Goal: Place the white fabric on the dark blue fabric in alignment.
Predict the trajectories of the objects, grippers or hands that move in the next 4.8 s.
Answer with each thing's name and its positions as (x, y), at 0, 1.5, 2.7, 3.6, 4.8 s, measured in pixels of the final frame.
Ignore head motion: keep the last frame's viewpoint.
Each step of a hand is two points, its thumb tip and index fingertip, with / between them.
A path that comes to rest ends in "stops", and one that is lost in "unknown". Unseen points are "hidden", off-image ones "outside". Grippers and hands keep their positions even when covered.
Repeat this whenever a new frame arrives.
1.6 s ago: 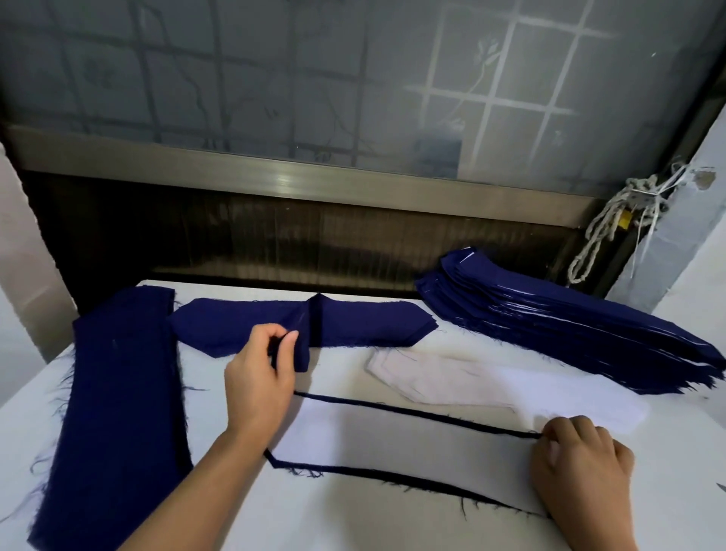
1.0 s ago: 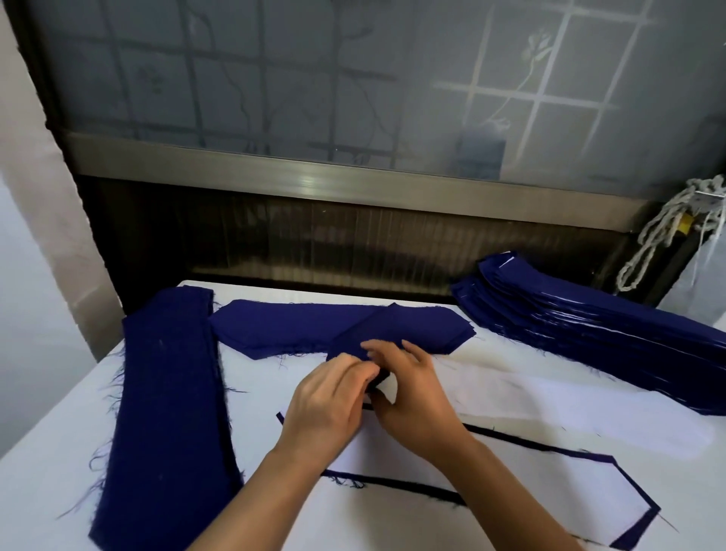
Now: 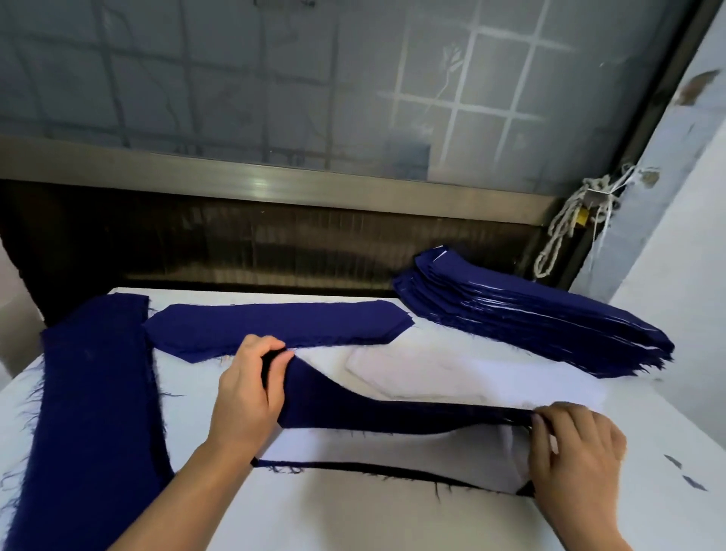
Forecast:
dark blue fabric strip: (397, 416) (387, 466) (390, 441) (389, 440) (105, 458)
left hand: (284, 351)/(280, 341) (240, 394)/(230, 359) (235, 401)/(226, 384) (253, 395)/(237, 402) (44, 271)/(59, 267)
right hand: (547, 418)/(544, 417) (485, 465)/(528, 479) (520, 433)/(529, 418) (519, 447)/(524, 438) outside

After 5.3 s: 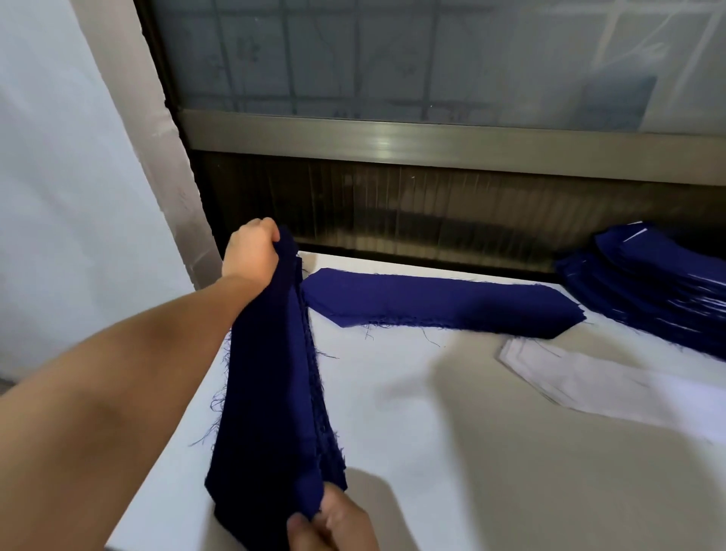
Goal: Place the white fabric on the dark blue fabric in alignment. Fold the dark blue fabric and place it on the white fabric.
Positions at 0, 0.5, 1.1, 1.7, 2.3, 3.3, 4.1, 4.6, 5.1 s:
dark blue fabric strip: (440, 303) (441, 303) (457, 307) (472, 308) (474, 309) (599, 387) (583, 415) (680, 501) (696, 521)
left hand: (259, 244)/(272, 238) (351, 290)/(338, 287) (374, 320)/(373, 323) (381, 303)/(359, 296) (363, 285)/(359, 276) (513, 396)/(506, 394) (380, 328)/(385, 329) (401, 363)/(405, 368) (427, 378)/(429, 385)
right hand: (294, 503)/(281, 479) (485, 452)/(484, 429) (572, 463)/(573, 472) (580, 464)/(580, 470) (582, 464)/(578, 468) (564, 470)/(565, 408) outside/(711, 441) outside outside

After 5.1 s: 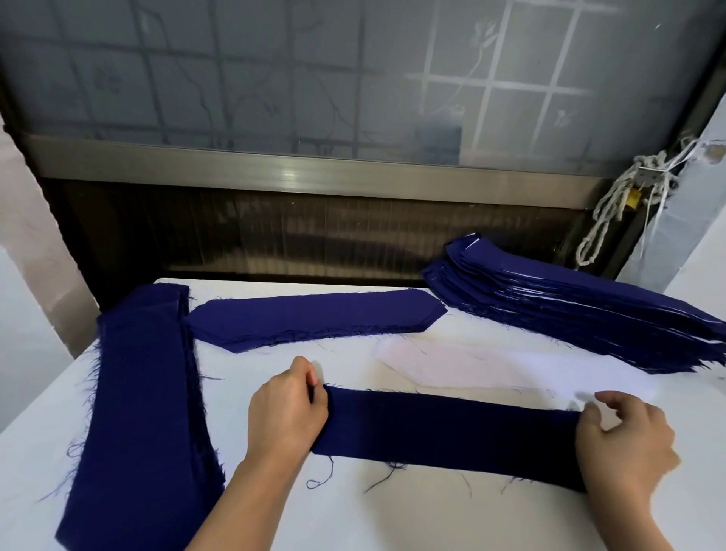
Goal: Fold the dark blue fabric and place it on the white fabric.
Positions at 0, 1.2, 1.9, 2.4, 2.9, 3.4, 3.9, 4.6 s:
white fabric strip: (516, 370) (503, 368) (458, 390) (462, 394) (442, 385) (433, 420) stops
left hand: (308, 382)/(307, 387) (312, 389)/(307, 393) (345, 361)/(334, 398) (334, 361)/(336, 364) (314, 350)/(309, 360) (296, 375)/(292, 391) (297, 367)/(287, 379) (293, 373)/(283, 386)
right hand: (594, 406)/(593, 402) (461, 361)/(452, 359) (383, 393)/(377, 391) (399, 405)/(386, 363) (584, 404)/(589, 390) (572, 413)/(574, 408) (580, 421)/(581, 409) (601, 429)/(593, 411)

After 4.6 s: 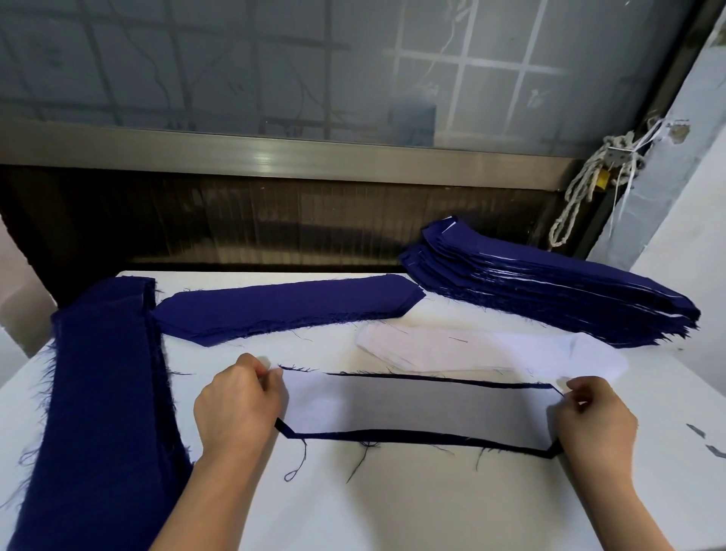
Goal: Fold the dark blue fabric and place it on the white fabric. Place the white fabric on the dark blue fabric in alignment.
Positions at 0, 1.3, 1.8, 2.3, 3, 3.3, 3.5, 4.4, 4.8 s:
white fabric strip: (415, 407) (411, 404) (412, 404) (413, 403) (455, 415) (455, 415) (455, 415) (455, 415) hidden
white fabric strip: (490, 351) (490, 351) (490, 349) (492, 343) (424, 363) (417, 363) (412, 363) (414, 369) (420, 401)
left hand: (268, 364)/(258, 378) (306, 370)/(298, 385) (304, 373)/(296, 387) (305, 371)/(299, 384) (325, 360)/(324, 366) (311, 350)/(310, 355) (284, 343)/(284, 350) (259, 336)/(263, 345) (273, 356)/(276, 366)
right hand: (572, 404)/(566, 387) (414, 344)/(410, 336) (427, 355)/(418, 351) (444, 331)/(438, 334) (352, 375)/(348, 378) (370, 382)/(356, 352) (382, 369)/(373, 338) (568, 390)/(564, 399) (584, 398)/(580, 383)

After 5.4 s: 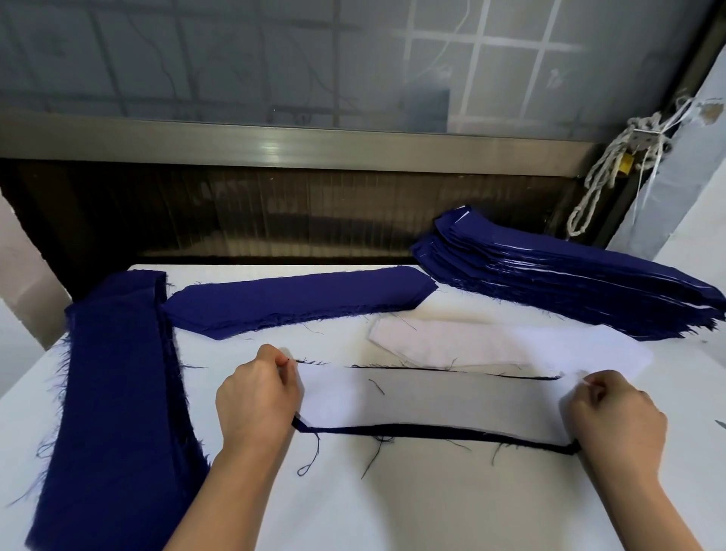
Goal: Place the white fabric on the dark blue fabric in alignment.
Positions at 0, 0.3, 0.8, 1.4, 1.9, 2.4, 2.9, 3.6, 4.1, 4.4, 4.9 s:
white fabric strip: (431, 399) (429, 400) (430, 401) (432, 404) (438, 398) (419, 410) stops
dark blue fabric strip: (302, 298) (302, 298) (302, 298) (302, 298) (311, 295) (317, 295) (319, 295) (344, 326) (396, 357) (415, 371) (420, 380)
left hand: (281, 357)/(282, 371) (278, 360)/(280, 372) (301, 360)/(273, 365) (288, 378)/(282, 377) (218, 297)/(189, 297) (232, 309)/(232, 320) (224, 296)/(206, 291) (316, 394)/(341, 366) (275, 361)/(290, 346) (277, 347)/(283, 345) (285, 342)/(287, 355)
right hand: (588, 391)/(585, 394) (585, 400)/(581, 400) (565, 386)/(580, 402) (569, 403)/(570, 394) (573, 406)/(581, 389) (570, 404)/(577, 387) (570, 405)/(577, 392) (390, 395)/(388, 337) (497, 356)/(473, 344) (550, 374)/(543, 362) (434, 406)/(437, 384)

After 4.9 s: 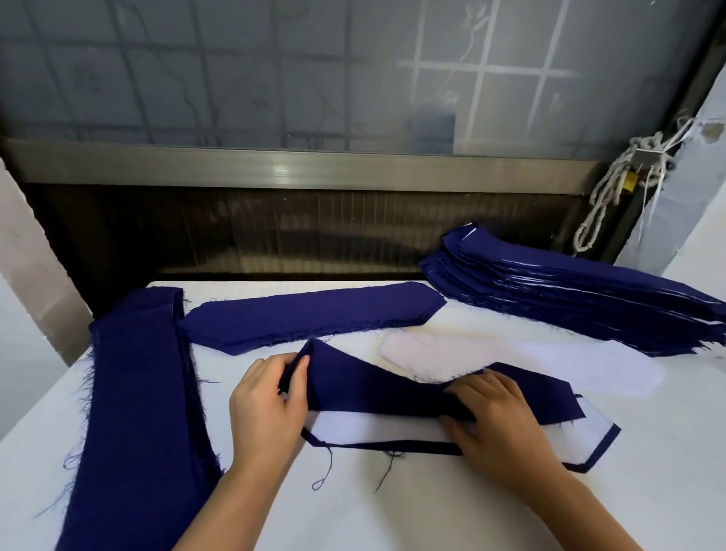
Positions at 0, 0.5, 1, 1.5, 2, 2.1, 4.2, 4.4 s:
dark blue fabric strip: (431, 395) (445, 373) (442, 419) (440, 421) (441, 421) (441, 422) (173, 449) (173, 449)
left hand: (300, 358)/(302, 371) (285, 357)/(285, 354) (291, 381)/(280, 403) (272, 394)/(262, 377) (295, 393)/(286, 377) (292, 395)/(286, 375) (231, 311)/(218, 308) (235, 318)/(221, 319)
right hand: (445, 422)/(448, 400) (613, 386)/(610, 388) (610, 407)/(608, 399) (623, 422)/(630, 417) (585, 405)/(593, 392) (593, 412)/(593, 387) (226, 450)/(222, 450) (419, 425)/(406, 426)

